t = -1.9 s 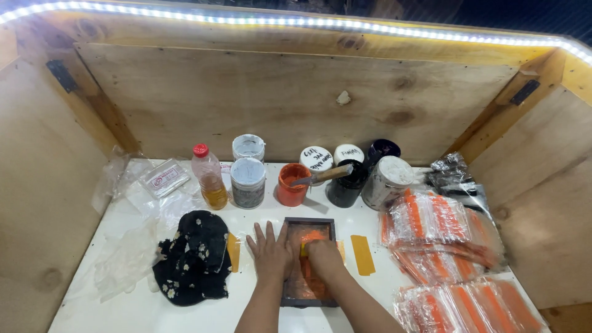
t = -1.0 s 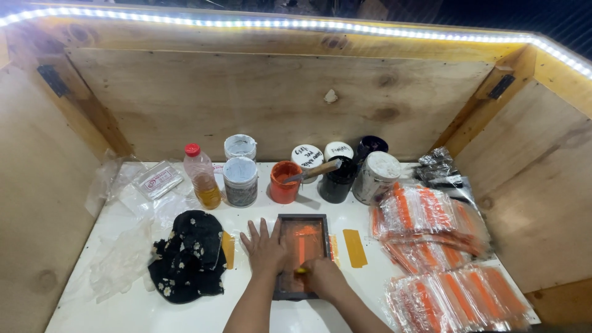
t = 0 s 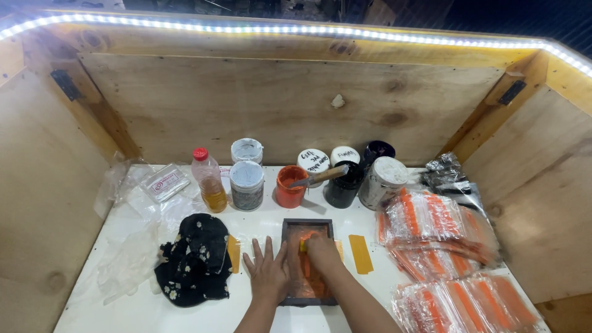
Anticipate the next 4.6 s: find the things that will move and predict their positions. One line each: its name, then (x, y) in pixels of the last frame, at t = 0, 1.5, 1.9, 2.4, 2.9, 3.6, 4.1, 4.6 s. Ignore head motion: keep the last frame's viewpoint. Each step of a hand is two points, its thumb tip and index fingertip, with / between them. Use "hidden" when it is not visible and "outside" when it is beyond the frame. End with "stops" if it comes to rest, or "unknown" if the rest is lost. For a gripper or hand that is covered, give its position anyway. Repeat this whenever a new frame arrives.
small yellow squeegee: (303, 245) (312, 237) (306, 244) (304, 253) (305, 280) (311, 238) (306, 249) (306, 273)
left hand: (286, 259)/(285, 242) (289, 238)/(287, 222) (286, 241)/(286, 223) (287, 244)/(285, 223) (288, 243)/(285, 223) (288, 234)/(286, 217) stops
right hand: (313, 257)/(310, 256) (310, 242)/(312, 242) (319, 261)/(312, 253) (318, 264)/(313, 259) (313, 290)/(313, 288) (310, 240)/(315, 242) (319, 260)/(313, 256) (319, 279)/(314, 278)

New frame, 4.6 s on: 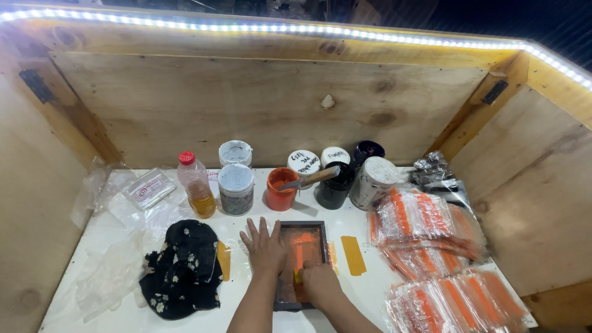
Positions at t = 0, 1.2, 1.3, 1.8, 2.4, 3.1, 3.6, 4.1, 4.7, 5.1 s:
small yellow squeegee: (299, 277) (302, 269) (305, 255) (298, 243) (296, 269) (312, 246) (308, 241) (309, 282) (306, 245) (303, 236)
left hand: (283, 239)/(277, 221) (279, 267)/(278, 243) (283, 264)/(277, 243) (277, 261)/(277, 243) stops
right hand: (312, 282)/(307, 282) (301, 278)/(296, 274) (309, 257)/(304, 257) (302, 253)/(298, 248) (300, 282)/(303, 282) (313, 247)/(312, 250) (315, 244)/(314, 251) (313, 290)/(314, 291) (310, 246)/(303, 247) (301, 240)/(301, 237)

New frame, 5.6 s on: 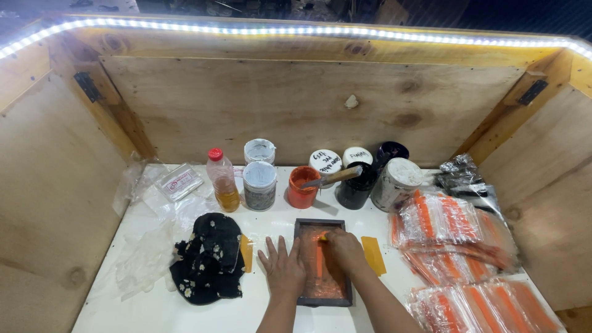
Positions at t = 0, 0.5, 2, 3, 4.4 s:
small yellow squeegee: (323, 237) (336, 231) (319, 236) (316, 268) (315, 242)
right hand: (327, 246)/(326, 240) (340, 235)/(338, 229) (327, 246)/(321, 234) (323, 281)/(321, 277) (322, 251)/(317, 251)

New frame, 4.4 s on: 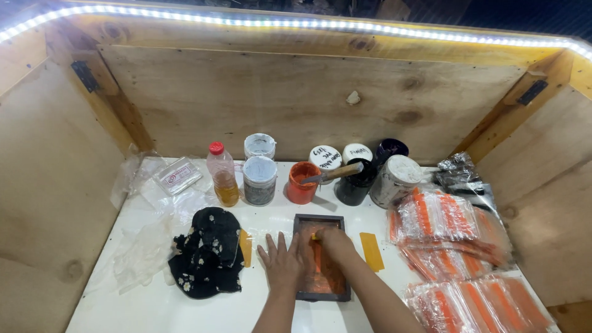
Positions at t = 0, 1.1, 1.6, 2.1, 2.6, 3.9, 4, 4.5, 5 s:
small yellow squeegee: (314, 237) (318, 281) (327, 276) (322, 289) (332, 290) stops
left hand: (298, 250)/(296, 234) (302, 252)/(296, 234) (301, 250)/(296, 234) (302, 250)/(296, 234) (289, 255)/(286, 236) (288, 274)/(290, 258) stops
right hand: (322, 246)/(317, 246) (328, 287)/(322, 286) (336, 282)/(328, 269) (326, 293)/(326, 295) (355, 274)/(356, 266) (348, 277)/(348, 279) (349, 277)/(347, 282) (350, 277)/(348, 278) (351, 276)/(349, 275)

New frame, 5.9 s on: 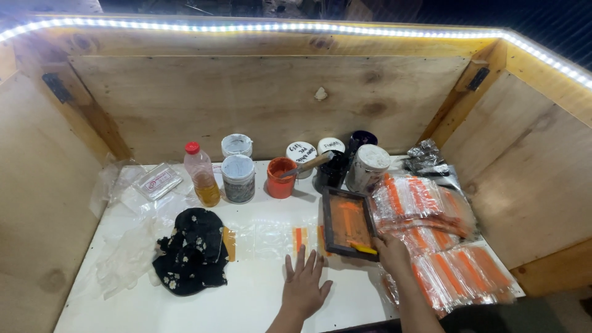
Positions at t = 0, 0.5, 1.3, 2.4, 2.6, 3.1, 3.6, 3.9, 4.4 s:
dark wooden screen-printing frame: (351, 224) (335, 220) (286, 241) stops
small yellow squeegee: (364, 249) (364, 249) (364, 249) (364, 249) (364, 249) (364, 249) (364, 249) (287, 267) (284, 210)
left hand: (332, 280)/(320, 256) (312, 276)/(318, 245) (264, 265)/(257, 254) (261, 262)/(257, 253) (262, 262)/(257, 253) (263, 263)/(256, 247) stops
right hand: (374, 239)/(374, 243) (362, 237)/(361, 239) (309, 259)/(310, 260) (306, 265)/(311, 254) (308, 264)/(311, 254) (307, 263)/(310, 256) (309, 263)/(311, 254) (291, 281)/(293, 270) (297, 216)/(295, 212)

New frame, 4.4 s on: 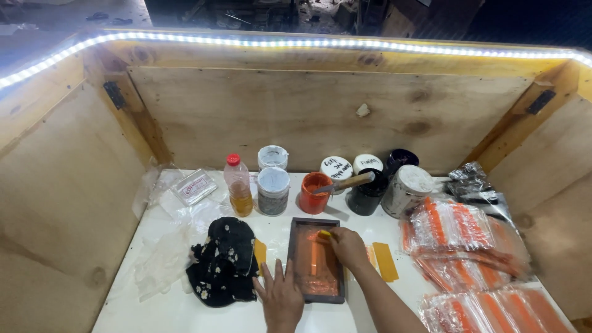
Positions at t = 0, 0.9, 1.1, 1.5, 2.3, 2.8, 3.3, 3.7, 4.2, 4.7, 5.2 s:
small yellow squeegee: (325, 234) (315, 250) (314, 269) (315, 271) (312, 267) (312, 285) (318, 269) (313, 232) (311, 258) (312, 282) (312, 233)
left hand: (293, 283)/(290, 261) (294, 284)/(289, 262) (295, 282)/(289, 261) (296, 284)/(289, 261) (293, 285)/(288, 262) (294, 271)/(290, 267) (295, 251)/(292, 235) (293, 250)/(292, 236) stops
right hand: (331, 236)/(329, 232) (326, 258)/(320, 255) (324, 279)/(321, 273) (311, 281)/(312, 272) (323, 279)/(321, 273) (327, 289)/(325, 293) (320, 274)/(322, 279) (313, 237)/(314, 237) (325, 272)/(320, 265) (326, 290)/(321, 288) (314, 239)/(311, 235)

